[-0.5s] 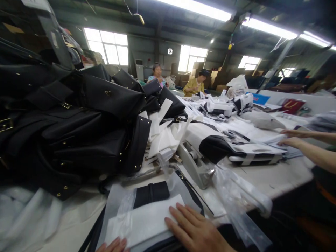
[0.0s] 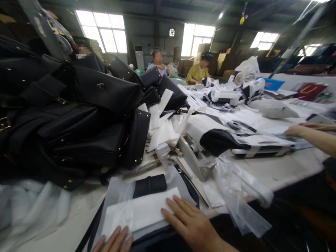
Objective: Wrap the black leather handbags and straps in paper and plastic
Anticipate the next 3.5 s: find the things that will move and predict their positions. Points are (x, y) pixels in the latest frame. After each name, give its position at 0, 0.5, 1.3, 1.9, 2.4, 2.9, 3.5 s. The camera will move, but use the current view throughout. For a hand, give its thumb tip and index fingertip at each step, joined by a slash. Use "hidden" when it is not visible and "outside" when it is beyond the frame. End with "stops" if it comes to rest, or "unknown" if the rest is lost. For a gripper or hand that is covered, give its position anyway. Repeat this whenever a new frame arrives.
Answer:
translucent plastic strip: hidden hidden (201, 227) (202, 247) (194, 243) (198, 246) (200, 245)
right hand: (176, 221)/(163, 210) (174, 221)/(164, 211) (213, 236)/(211, 225) (204, 239)/(200, 243) (196, 239)/(188, 234) (201, 235)/(191, 231) (202, 242)/(191, 235)

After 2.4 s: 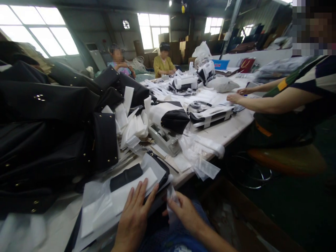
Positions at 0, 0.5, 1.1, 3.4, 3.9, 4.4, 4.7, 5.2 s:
translucent plastic strip: (172, 203) (171, 202) (172, 201) (134, 147) (135, 158) (155, 187) (161, 192) (164, 197)
right hand: (167, 197)/(165, 199) (167, 192)/(163, 194) (168, 196)/(164, 197) (130, 145)/(131, 146) (132, 159)/(131, 162) (156, 186)/(147, 188) (166, 187)/(153, 190) (159, 193)/(153, 181)

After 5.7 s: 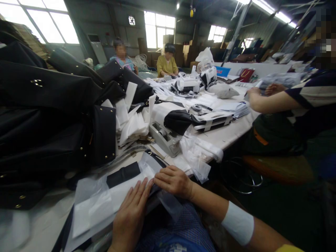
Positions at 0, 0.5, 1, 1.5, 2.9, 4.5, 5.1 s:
black handbag covered with white paper and foam: (120, 200) (121, 196) (122, 194) (122, 197) hidden (123, 194) (125, 192)
translucent plastic strip: (166, 197) (169, 196) (171, 197) (171, 200) (169, 204) (153, 177) (154, 176)
left hand: (144, 200)/(151, 184) (143, 199)/(155, 185) stops
right hand: (158, 183)/(154, 181) (159, 179)/(158, 179) (162, 186)/(158, 177) (159, 182)/(158, 180) (173, 218)/(172, 203) (152, 171)/(147, 174) (148, 177)/(148, 167)

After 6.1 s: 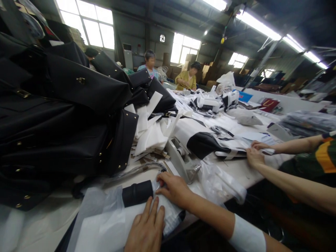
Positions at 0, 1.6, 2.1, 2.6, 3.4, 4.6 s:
black handbag covered with white paper and foam: (132, 217) hidden hidden (134, 208) (135, 219) (137, 219)
translucent plastic strip: (168, 209) hidden hidden (167, 201) (169, 209) (169, 208)
right hand: (156, 193)/(156, 182) (205, 175)/(201, 179) (204, 178)/(203, 184) (220, 194)/(214, 193) (165, 204)/(173, 198) (157, 197)/(159, 188)

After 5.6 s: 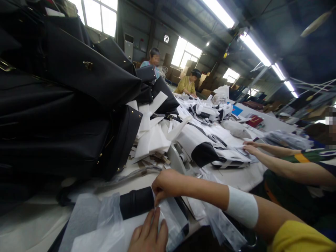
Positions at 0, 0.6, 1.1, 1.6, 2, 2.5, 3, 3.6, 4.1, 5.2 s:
black handbag covered with white paper and foam: hidden (125, 242) (123, 244) (126, 241) (131, 246) (137, 247) (131, 251) (129, 234) (133, 227) (134, 223)
translucent plastic strip: (171, 218) (165, 212) (166, 215) (166, 215) (163, 200) (164, 199) (164, 205) (168, 199) stops
translucent plastic strip: (110, 225) (110, 225) (110, 225) (110, 225) (110, 225) outside outside outside outside outside
right hand: (154, 200)/(157, 190) (163, 217)/(152, 202) (175, 214)/(161, 207) (169, 213)/(156, 208) outside/(156, 229) (168, 251)/(155, 232) outside outside outside outside

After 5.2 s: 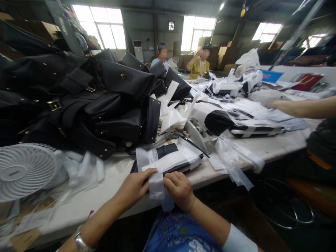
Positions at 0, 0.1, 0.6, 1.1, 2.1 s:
translucent plastic strip: (156, 185) (158, 186) (159, 184) (156, 174) (153, 165)
right hand: (165, 183)/(163, 183) (164, 183)/(164, 185) (166, 188)/(160, 187) (169, 190)/(163, 188) (157, 175)/(156, 172)

